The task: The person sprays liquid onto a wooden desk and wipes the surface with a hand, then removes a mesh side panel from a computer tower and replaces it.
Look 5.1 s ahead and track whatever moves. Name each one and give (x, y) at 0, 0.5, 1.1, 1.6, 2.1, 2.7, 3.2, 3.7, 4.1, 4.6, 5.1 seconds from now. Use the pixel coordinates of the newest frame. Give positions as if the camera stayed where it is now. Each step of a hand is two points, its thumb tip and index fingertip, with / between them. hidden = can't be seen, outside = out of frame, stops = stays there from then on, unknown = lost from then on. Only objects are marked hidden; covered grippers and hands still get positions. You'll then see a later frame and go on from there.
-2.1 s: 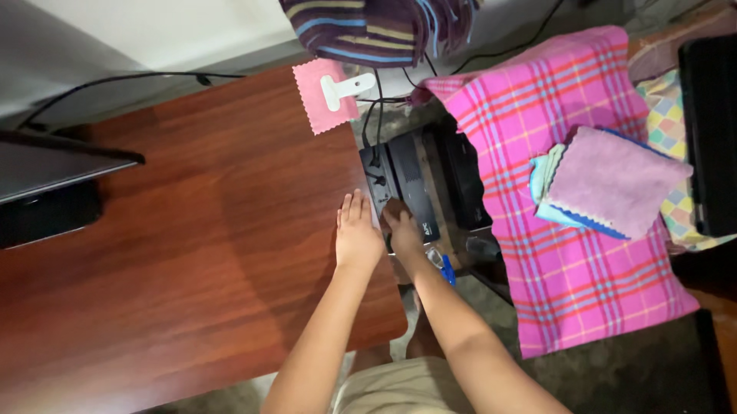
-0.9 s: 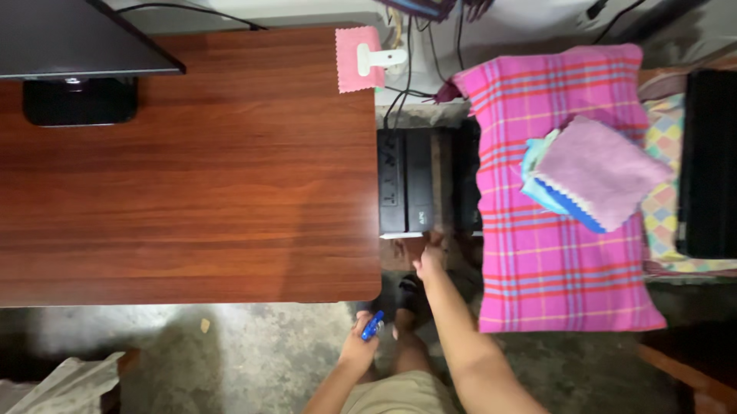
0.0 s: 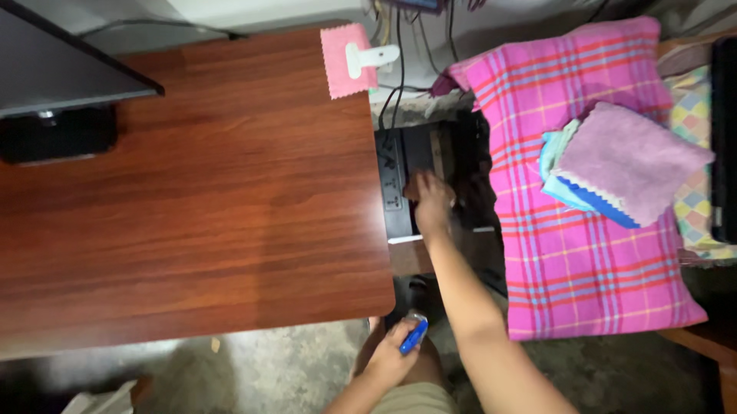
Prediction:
brown cleaning cloth: (417, 186) (442, 304) (489, 333) (493, 354) (442, 340) (434, 342) (427, 344) (328, 305) (291, 282) (302, 280) (306, 293)
small spray bottle with blue trigger: (413, 334) (416, 328) (457, 250) (432, 253) stops
stack of lilac and blue microfiber cloths: (625, 164) (625, 164) (625, 164) (625, 164) (625, 161) (647, 152) (592, 165) (427, 184) (403, 201) (404, 206) (400, 214)
left hand: (416, 346)/(417, 325) (420, 338)/(419, 318) (459, 262)/(462, 242) (467, 317)/(479, 291) (430, 343)/(425, 319) (421, 345)/(422, 324) (416, 345)/(414, 322) (313, 310)/(308, 287) (279, 284)/(285, 275) (292, 282)/(298, 275) (295, 295)/(297, 287)
right hand: (429, 202)/(424, 175) (444, 313)/(439, 292) (498, 341)/(496, 322) (503, 350)/(496, 320) (670, 170)/(668, 168) (691, 150)/(685, 119) (619, 163)/(620, 145) (440, 177)/(463, 145) (403, 196)/(411, 170) (409, 203)/(408, 195) (414, 207)/(429, 179)

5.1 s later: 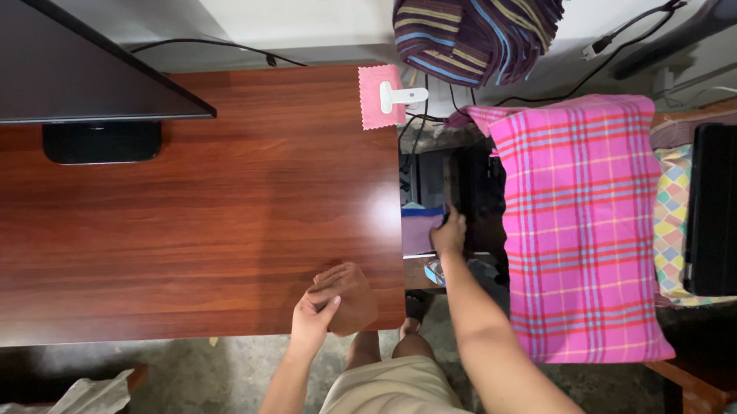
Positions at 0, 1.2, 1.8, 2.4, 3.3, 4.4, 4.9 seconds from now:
brown cleaning cloth: (346, 297) (406, 211) (376, 216) (309, 263) (614, 297) (667, 247) outside
pink plaid scarf: (580, 228) (580, 228) (580, 228) (580, 228) (580, 228) (600, 230) (653, 283)
left hand: (337, 299)/(337, 291) (398, 212)/(396, 205) (367, 217)/(368, 211) (298, 267)/(298, 253) (490, 272)/(487, 255) (566, 246)/(550, 228) (628, 403)/(625, 353)
right hand: (433, 225)/(448, 202) (447, 151)/(452, 152) (438, 167)/(444, 157) (364, 233)/(361, 229) (634, 293)/(629, 272) (693, 232)/(666, 216) outside

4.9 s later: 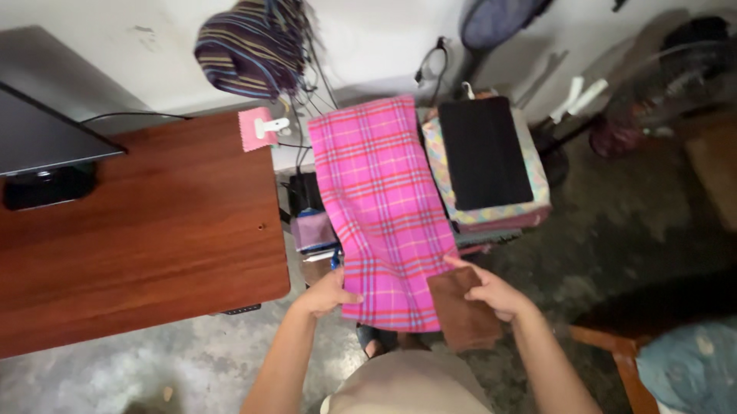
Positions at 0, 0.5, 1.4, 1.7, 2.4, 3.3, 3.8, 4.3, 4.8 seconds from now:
brown cleaning cloth: (463, 308) (607, 390) (626, 402) (631, 405) (500, 397) (379, 399) outside outside outside
pink plaid scarf: (382, 216) (451, 249) (695, 313) (547, 361) (414, 369) outside outside outside outside
left hand: (363, 296)/(370, 266) (480, 343)/(492, 322) (642, 321)/(638, 314) (549, 300)/(545, 304) (351, 381)/(360, 376) outside outside outside outside
right hand: (471, 299)/(445, 262) (605, 372)/(581, 353) (716, 391)/(699, 357) (640, 401)/(616, 375) (483, 389)/(450, 371) (364, 389)/(344, 404) outside outside outside

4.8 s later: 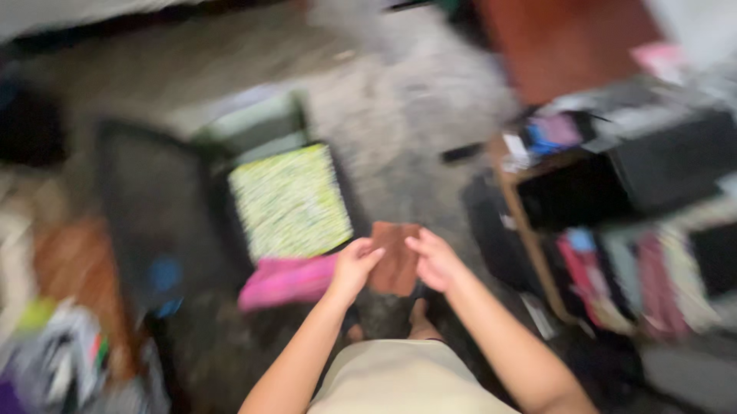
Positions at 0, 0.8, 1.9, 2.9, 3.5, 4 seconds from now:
brown cleaning cloth: (393, 258) (598, 284) (707, 206) (655, 185) (664, 182) (674, 175)
left hand: (383, 250)/(378, 243) (600, 279)/(593, 264) (678, 143)/(684, 145) (590, 159)/(611, 158) (616, 141)/(615, 141) (662, 94)/(654, 102)
right hand: (409, 240)/(401, 229) (611, 285)/(622, 270) outside/(731, 213) (686, 236)/(689, 232) (690, 237)/(690, 236) outside

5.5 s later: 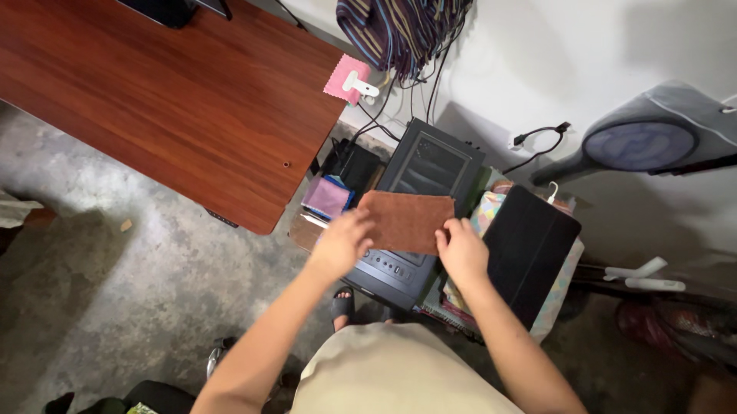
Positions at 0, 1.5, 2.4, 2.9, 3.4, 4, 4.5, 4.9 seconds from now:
brown cleaning cloth: (405, 222) (417, 240) (479, 259) (482, 264) (423, 226) (380, 240) (410, 156) (408, 201)
black mesh dust filter panel: (425, 175) (425, 175) (418, 202) (420, 180) (364, 206) (300, 236) (306, 242) (311, 216)
left hand: (368, 245)/(370, 222) (399, 252)/(409, 224) (381, 254)/(386, 252) (388, 215)/(412, 205) (269, 258)/(278, 232) (290, 258)/(299, 236) (290, 249)/(297, 224) (299, 240)/(303, 211)
right hand: (440, 232)/(449, 226) (459, 247)/(424, 239) (497, 260)/(485, 246) (495, 264)/(481, 249) (424, 252)/(431, 229) (387, 250)/(373, 237) (406, 155)/(410, 155) (411, 218)/(406, 214)

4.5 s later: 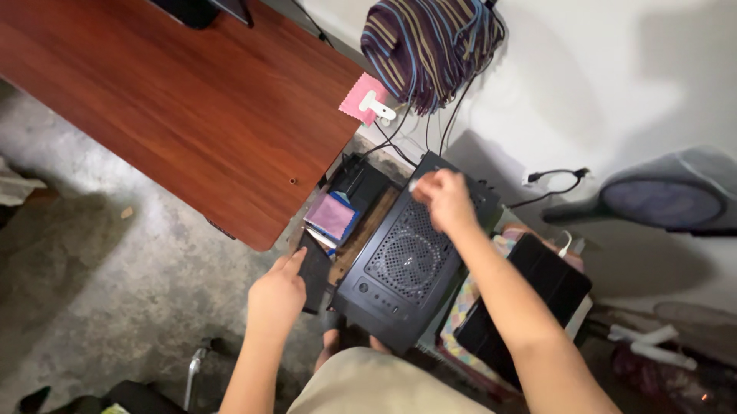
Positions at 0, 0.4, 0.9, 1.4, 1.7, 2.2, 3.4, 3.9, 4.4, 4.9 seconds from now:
brown cleaning cloth: (425, 186) (420, 236) (415, 232) (409, 277) (451, 221) (438, 174) (329, 311) (393, 305) (365, 283) (405, 305)
black mesh dust filter panel: (312, 271) (320, 247) (328, 248) (326, 240) (344, 234) (294, 262) (219, 336) (243, 331) (273, 328) (271, 328)
left hand: (294, 276)/(304, 251) (305, 270)/(312, 240) (305, 265)/(312, 235) (311, 259)/(318, 229) (320, 253)/(327, 224) (277, 285)/(282, 254) (203, 359)/(206, 328) (231, 356)/(240, 326) (254, 349)/(271, 320) (248, 342)/(263, 315)
right hand: (421, 185)/(425, 185) (422, 255)/(418, 249) (424, 236)/(409, 231) (426, 293)/(401, 279) (463, 240)/(451, 219) (441, 186)/(438, 165) (342, 328)/(328, 308) (395, 320)/(392, 303) (382, 294)/(363, 286) (399, 323)/(398, 302)

